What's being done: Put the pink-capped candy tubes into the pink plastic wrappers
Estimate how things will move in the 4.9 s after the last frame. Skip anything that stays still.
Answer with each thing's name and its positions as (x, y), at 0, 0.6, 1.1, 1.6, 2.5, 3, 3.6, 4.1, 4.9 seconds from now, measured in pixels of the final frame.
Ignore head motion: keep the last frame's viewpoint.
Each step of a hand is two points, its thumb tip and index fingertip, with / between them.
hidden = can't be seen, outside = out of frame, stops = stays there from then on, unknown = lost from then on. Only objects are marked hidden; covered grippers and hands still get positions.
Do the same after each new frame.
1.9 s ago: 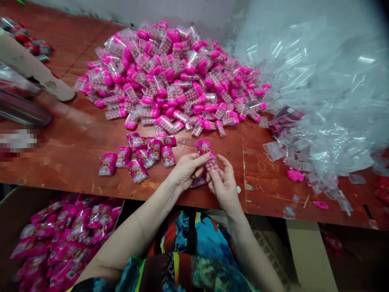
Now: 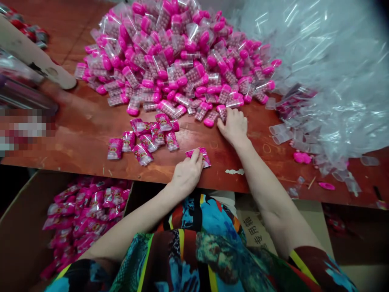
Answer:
pink-capped candy tube: (222, 114) (235, 137) (231, 139) (228, 141) hidden hidden (219, 148) (218, 146) (210, 142)
pink printed wrapper: (199, 157) (208, 137) (211, 138) (210, 145) (207, 136) (207, 133) (208, 133) (213, 136) (208, 137)
left hand: (203, 163)/(204, 156) (205, 145)/(211, 140) (219, 142)/(215, 145) (217, 140)/(206, 152) (203, 132)/(202, 138) (221, 140)/(213, 154) (219, 138)/(216, 151) (222, 141)/(218, 154) (216, 136)/(212, 148)
right hand: (220, 118)/(225, 111) (223, 133)/(227, 133) (217, 139)/(222, 137) (215, 142)/(218, 137) unknown

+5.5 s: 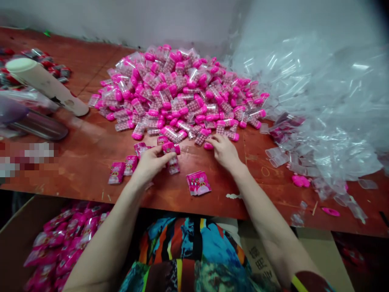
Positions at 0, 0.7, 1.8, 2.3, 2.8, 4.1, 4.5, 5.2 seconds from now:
pink-capped candy tube: (209, 144) (225, 161) (224, 165) (224, 168) (214, 170) (224, 171) (225, 171) (227, 172)
pink printed wrapper: (198, 182) (198, 183) (210, 162) (203, 159) (202, 157) (207, 160) (208, 159) (210, 160)
left hand: (179, 152)/(175, 150) (201, 185)/(204, 183) (214, 165)/(206, 174) (202, 154)/(199, 161) (210, 157)/(209, 171) (203, 159)/(204, 164) (204, 156)/(205, 163) (206, 158)/(208, 165)
right hand: (211, 146)/(202, 142) (222, 163)/(226, 159) (213, 166)/(220, 160) (224, 160)/(222, 163) (213, 168)/(215, 160) (218, 172)/(224, 162) (220, 173)/(224, 162) (223, 173)/(227, 163)

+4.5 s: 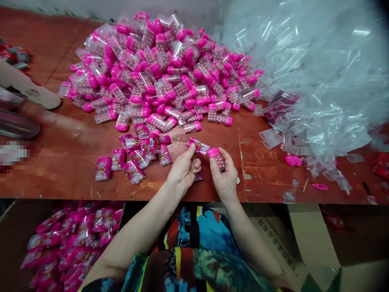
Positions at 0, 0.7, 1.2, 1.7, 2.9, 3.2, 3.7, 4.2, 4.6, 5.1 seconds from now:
pink printed wrapper: (199, 148) (201, 149) (202, 146) (201, 145) (122, 137) (99, 135) stops
pink-capped candy tube: (219, 118) (219, 118) (219, 118) (219, 118) (219, 118) (227, 127) (224, 158) (210, 164) (208, 164) (211, 162)
pink printed wrapper: hidden hidden hidden hidden (191, 172) (194, 170) (197, 163) (197, 160) stops
left hand: (195, 144)/(196, 151) (197, 147)/(200, 154) (213, 151)/(210, 163) (212, 151)/(210, 162) unknown
right hand: (212, 160)/(216, 149) (215, 161)/(220, 150) (208, 166)/(215, 152) (209, 159)/(210, 148) (224, 112)/(224, 117) (223, 128)/(222, 123) (218, 161)/(221, 154) (199, 166)/(206, 162) (204, 167)/(204, 160) (205, 164)/(206, 158)

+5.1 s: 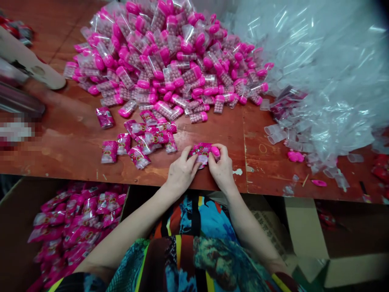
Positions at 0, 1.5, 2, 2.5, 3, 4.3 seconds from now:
pink-capped candy tube: (215, 152) (234, 149) (219, 152) (217, 153) (213, 151) hidden
pink printed wrapper: (201, 151) (207, 147) (209, 142) (209, 141) (210, 144) (157, 121)
left hand: (198, 161)/(197, 155) (208, 138)/(204, 149) (211, 134)/(207, 150) (221, 147)/(215, 159) (219, 150)/(215, 161) (197, 159)/(195, 157)
right hand: (209, 153)/(210, 148) (231, 143)/(231, 145) (218, 151)/(219, 143) (215, 157)/(218, 140) (215, 156)/(217, 143) (209, 151)/(207, 152)

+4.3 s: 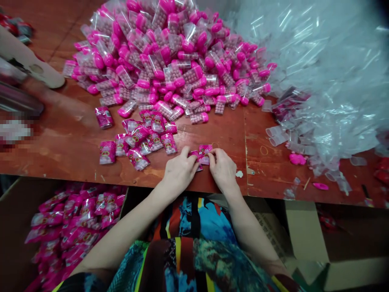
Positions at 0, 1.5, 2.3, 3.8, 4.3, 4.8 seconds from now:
pink-capped candy tube: (199, 118) (199, 118) (199, 118) hidden (218, 150) (221, 153)
pink printed wrapper: (205, 152) (223, 142) (206, 131) (193, 133) (204, 138) (209, 139)
left hand: (197, 161)/(195, 159) (222, 145)/(218, 150) (218, 133)/(204, 143) (197, 125)/(191, 133) (204, 130)/(202, 139) (218, 135)/(214, 148)
right hand: (209, 153)/(208, 154) (225, 147)/(230, 134) (215, 135)/(211, 131) unknown

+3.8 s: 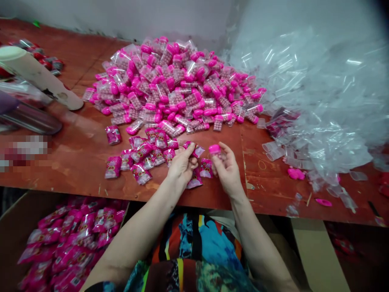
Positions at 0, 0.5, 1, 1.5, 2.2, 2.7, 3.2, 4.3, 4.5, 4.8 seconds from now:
pink-capped candy tube: hidden (217, 165) (220, 168) (224, 169) (226, 175) (225, 170) (191, 146) hidden hidden hidden
pink printed wrapper: (194, 149) (203, 153) (207, 154) (209, 155) (217, 159) (220, 163) (183, 144) (138, 137) stops
pink printed wrapper: (205, 166) (205, 166) (205, 166) (205, 166) (205, 166) (205, 166) (205, 166) (213, 162) (215, 161) (213, 157)
left hand: (198, 142)/(192, 149) (203, 146)/(202, 155) (216, 151)/(213, 163) (229, 161)/(222, 171) (234, 169)/(229, 179) (231, 170)/(225, 179) (191, 150)/(197, 158) (219, 166)/(210, 175) (221, 165)/(213, 174) (221, 159)/(212, 169)

